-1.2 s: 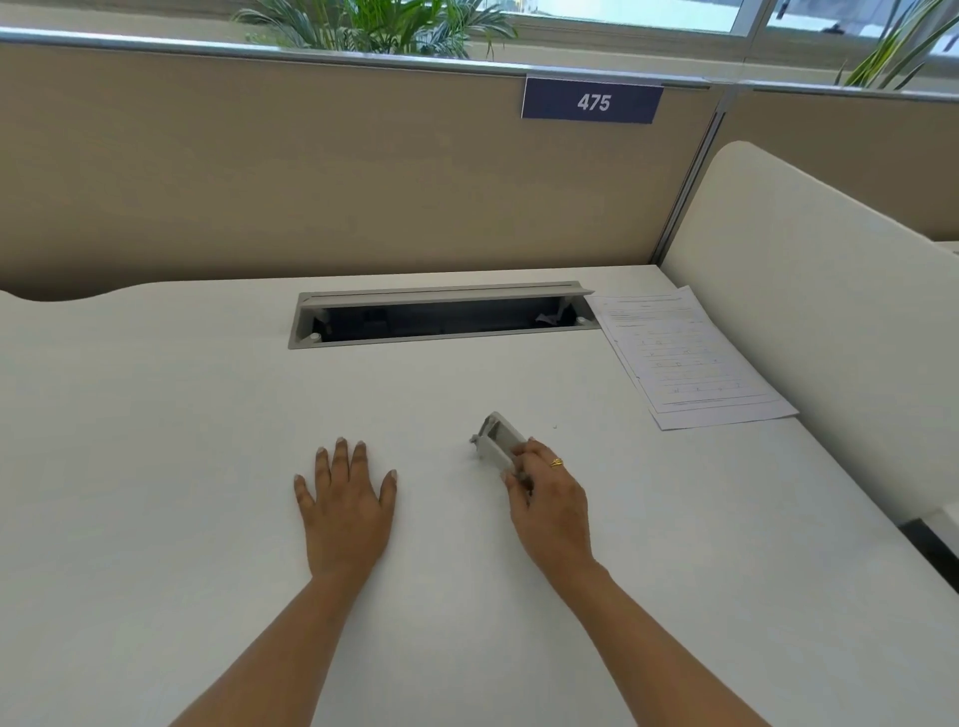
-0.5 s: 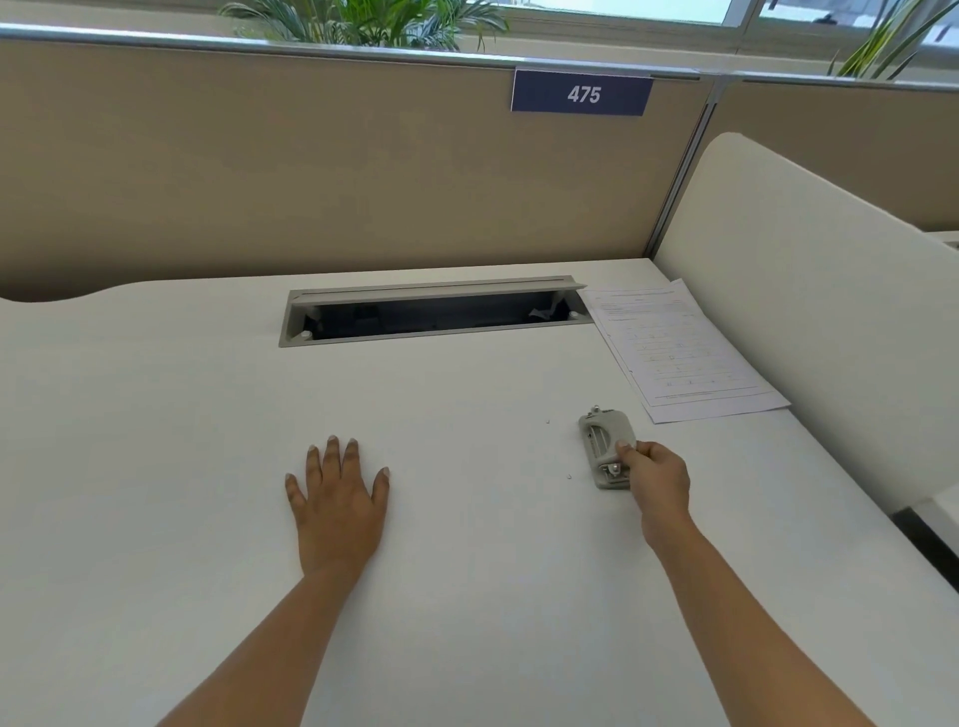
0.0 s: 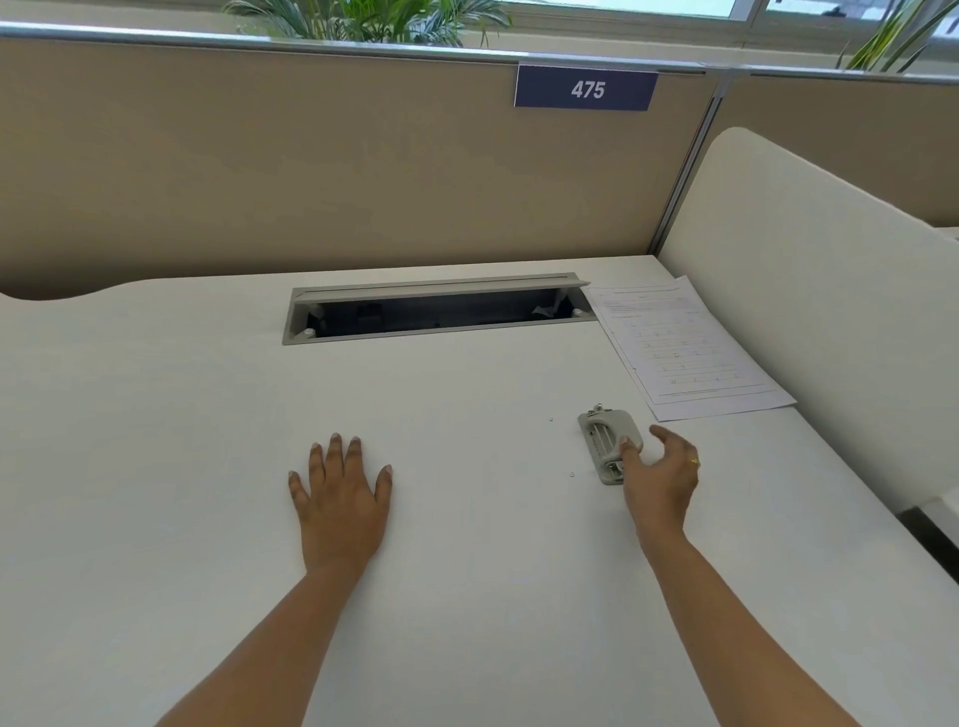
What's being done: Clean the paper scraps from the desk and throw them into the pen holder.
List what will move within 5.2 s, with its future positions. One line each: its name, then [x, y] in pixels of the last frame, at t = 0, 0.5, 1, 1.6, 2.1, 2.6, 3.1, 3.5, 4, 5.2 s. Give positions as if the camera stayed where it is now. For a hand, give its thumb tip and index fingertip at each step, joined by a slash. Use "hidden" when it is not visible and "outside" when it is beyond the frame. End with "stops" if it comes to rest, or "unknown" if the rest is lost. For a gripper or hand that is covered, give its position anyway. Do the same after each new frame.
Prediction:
tiny paper scraps: [551, 420] [551, 420] [551, 420] hidden hidden hidden hidden hidden [506, 455] hidden
left hand: [384, 473]/[350, 449] [384, 469]/[349, 450] [384, 472]/[351, 453] [386, 468]/[352, 450] [386, 468]/[352, 450] [385, 455]/[358, 468] [389, 461]/[357, 463] [385, 456]/[358, 470] [388, 466]/[355, 446] [217, 529]/[182, 496]
right hand: [631, 440]/[648, 430] [580, 485]/[562, 483] [586, 504]/[569, 496] [554, 431]/[550, 427] [547, 401]/[543, 393] [555, 413]/[558, 403] [551, 421]/[561, 410] [526, 431]/[528, 437] [512, 456]/[502, 446] [364, 500]/[358, 491]

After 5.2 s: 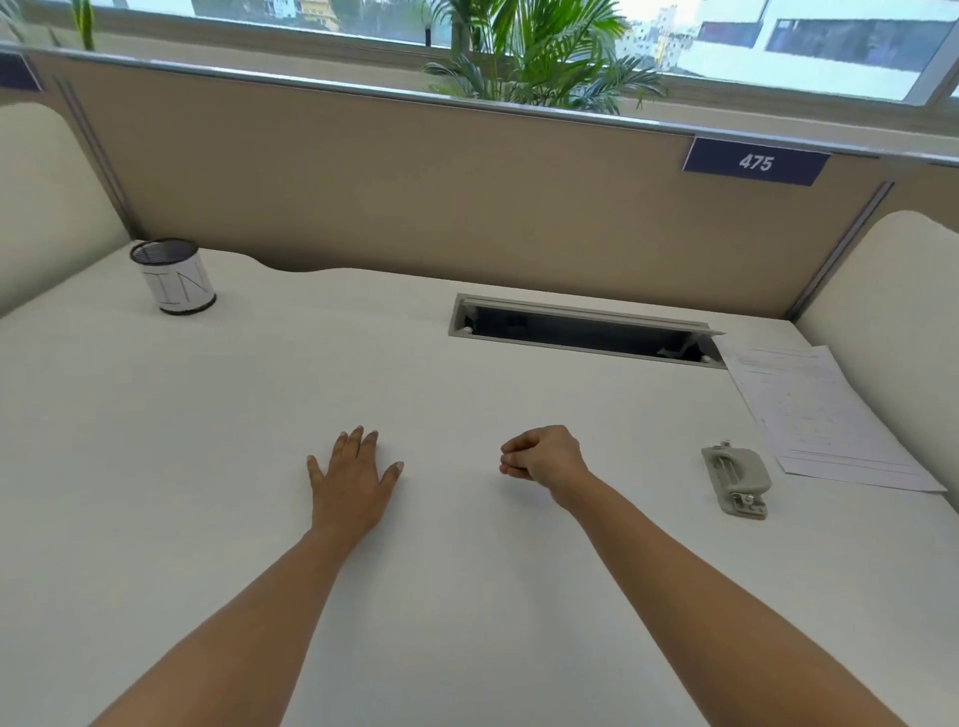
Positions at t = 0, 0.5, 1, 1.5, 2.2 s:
left hand: [395, 456]/[370, 427] [183, 417]/[165, 394] [121, 358]/[105, 341] [109, 340]/[113, 338] [110, 346]/[112, 336]
right hand: [508, 462]/[503, 455] [270, 403]/[264, 392] [162, 283]/[153, 275] [163, 243]/[133, 235] [158, 235]/[146, 238]

